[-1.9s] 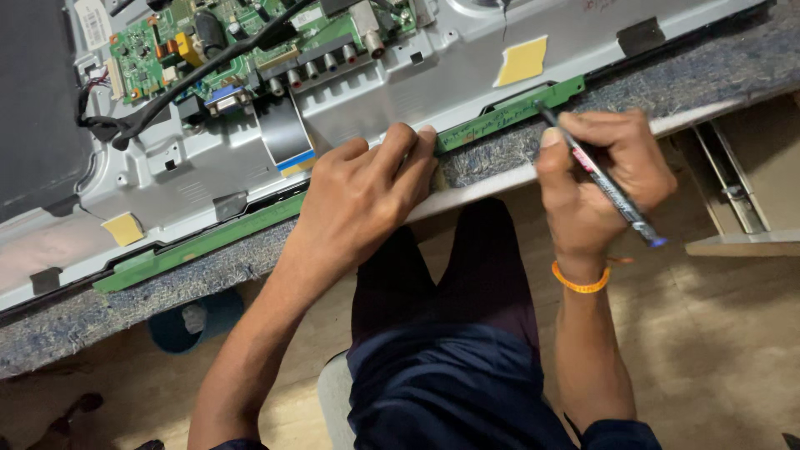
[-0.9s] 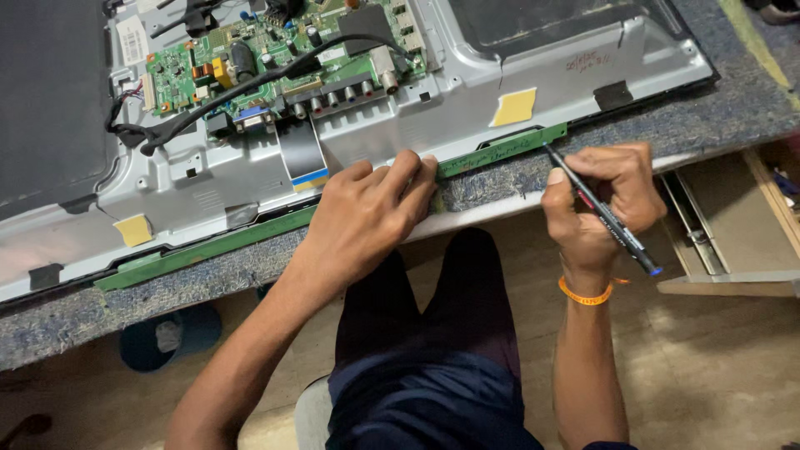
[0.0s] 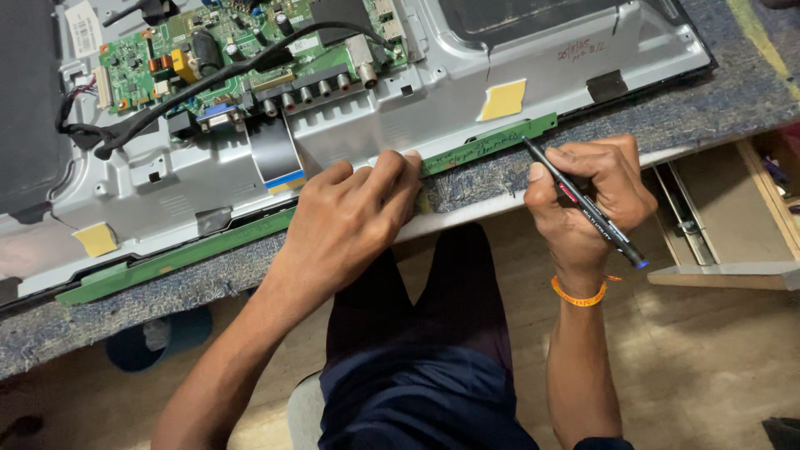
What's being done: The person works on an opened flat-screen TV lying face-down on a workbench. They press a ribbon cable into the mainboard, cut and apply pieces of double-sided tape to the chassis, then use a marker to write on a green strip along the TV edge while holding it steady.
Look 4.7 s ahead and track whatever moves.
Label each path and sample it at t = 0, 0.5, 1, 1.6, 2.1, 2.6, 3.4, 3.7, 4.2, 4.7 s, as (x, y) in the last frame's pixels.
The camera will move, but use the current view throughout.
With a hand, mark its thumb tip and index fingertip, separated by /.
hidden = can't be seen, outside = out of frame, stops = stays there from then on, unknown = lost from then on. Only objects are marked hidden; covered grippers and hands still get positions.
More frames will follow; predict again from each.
black marker pen with blue end: (585, 202) (583, 203) (597, 205) (589, 201) (595, 200) (596, 199) (625, 197) (641, 188) (353, 297) (382, 267)
left hand: (400, 192)/(407, 156) (398, 192)/(408, 156) (400, 190)/(408, 154) (404, 189)/(408, 155) (404, 187)/(408, 154) (403, 189)/(409, 155) (400, 195)/(396, 145) (270, 224)/(232, 189) (258, 246)/(235, 215) (250, 244)/(233, 211)
right hand: (536, 163)/(551, 164) (535, 161)/(550, 165) (546, 162)/(561, 162) (546, 158)/(557, 160) (551, 157)/(562, 154) (556, 152)/(567, 155) (599, 157)/(617, 150) (614, 153)/(637, 141) (319, 267)/(332, 253) (341, 233)/(342, 233)

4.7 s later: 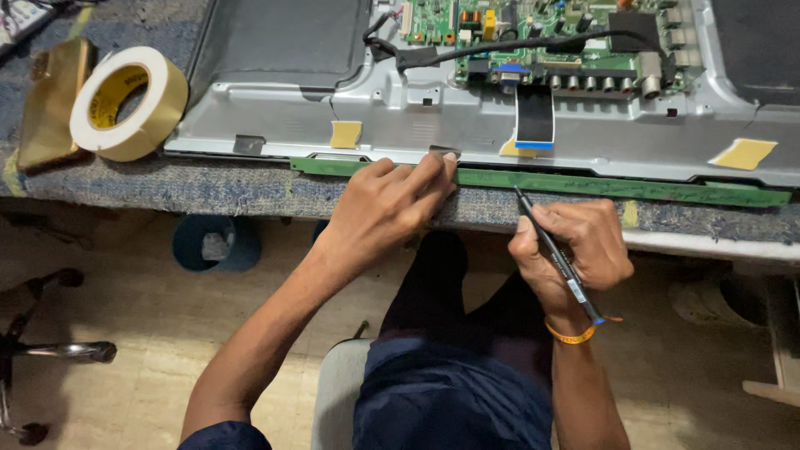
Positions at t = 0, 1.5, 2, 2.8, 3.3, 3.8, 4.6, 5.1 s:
black marker pen with blue end: (560, 255) (543, 259) (540, 259) (557, 265) (549, 259) (551, 264) stops
left hand: (441, 190)/(450, 156) (450, 203)/(477, 170) stops
right hand: (526, 212)/(538, 211) (506, 217)/(524, 216) (503, 215)/(523, 215) (516, 219)/(533, 218) (513, 215)/(532, 214) (515, 218)/(531, 218) (534, 217)/(542, 217) (539, 218)/(544, 217)

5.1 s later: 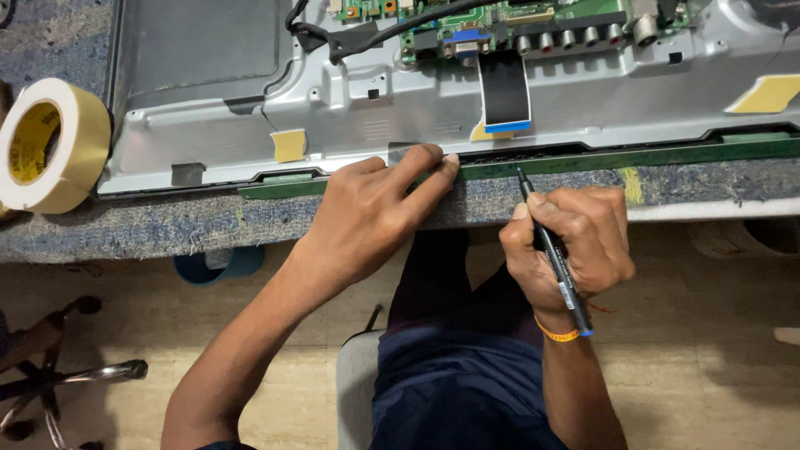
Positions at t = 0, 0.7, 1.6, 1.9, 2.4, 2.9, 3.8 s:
black marker pen with blue end: (554, 252) (570, 268) (582, 266) (583, 266) (612, 280) outside outside
left hand: (421, 196)/(449, 160) (419, 199)/(448, 160) (429, 205)/(450, 161) (432, 202)/(449, 160) (407, 212)/(445, 154) (422, 192)/(441, 153) (416, 195)/(438, 156)
right hand: (529, 201)/(534, 201) (530, 222)/(543, 223) (544, 221)/(563, 212) (541, 222)/(562, 210) (585, 235)/(603, 221) outside outside

